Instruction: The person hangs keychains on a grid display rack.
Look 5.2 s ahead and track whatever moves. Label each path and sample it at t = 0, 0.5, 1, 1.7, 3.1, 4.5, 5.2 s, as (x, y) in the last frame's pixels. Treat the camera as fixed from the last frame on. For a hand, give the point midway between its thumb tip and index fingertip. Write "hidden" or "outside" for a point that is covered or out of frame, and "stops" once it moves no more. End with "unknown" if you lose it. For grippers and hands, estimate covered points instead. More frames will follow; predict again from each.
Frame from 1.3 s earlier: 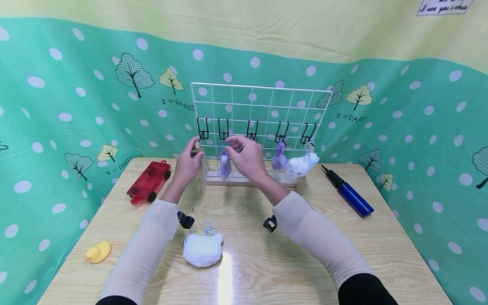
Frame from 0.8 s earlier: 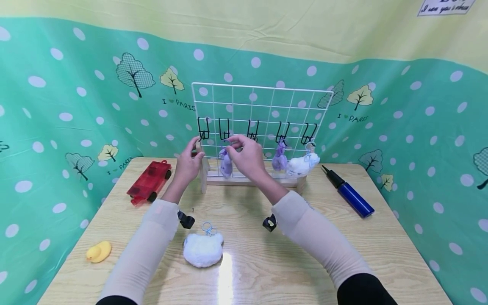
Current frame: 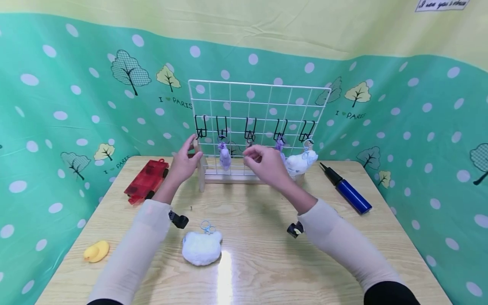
white fluffy plush keychain: (202, 247) (202, 247) (202, 247) (202, 247) (202, 246) (205, 215) (203, 187)
left hand: (193, 142) (190, 161) (201, 208) (199, 219) (199, 228) (199, 196) (193, 168)
right hand: (241, 157) (279, 151) (322, 137) (310, 141) stops

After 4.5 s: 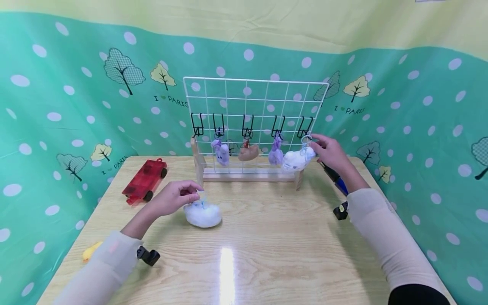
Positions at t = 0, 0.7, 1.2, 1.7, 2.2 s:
white fluffy plush keychain: (203, 214) (200, 186) (197, 170) (197, 163) (197, 161)
left hand: (197, 196) (191, 168) (187, 146) (187, 137) (189, 137)

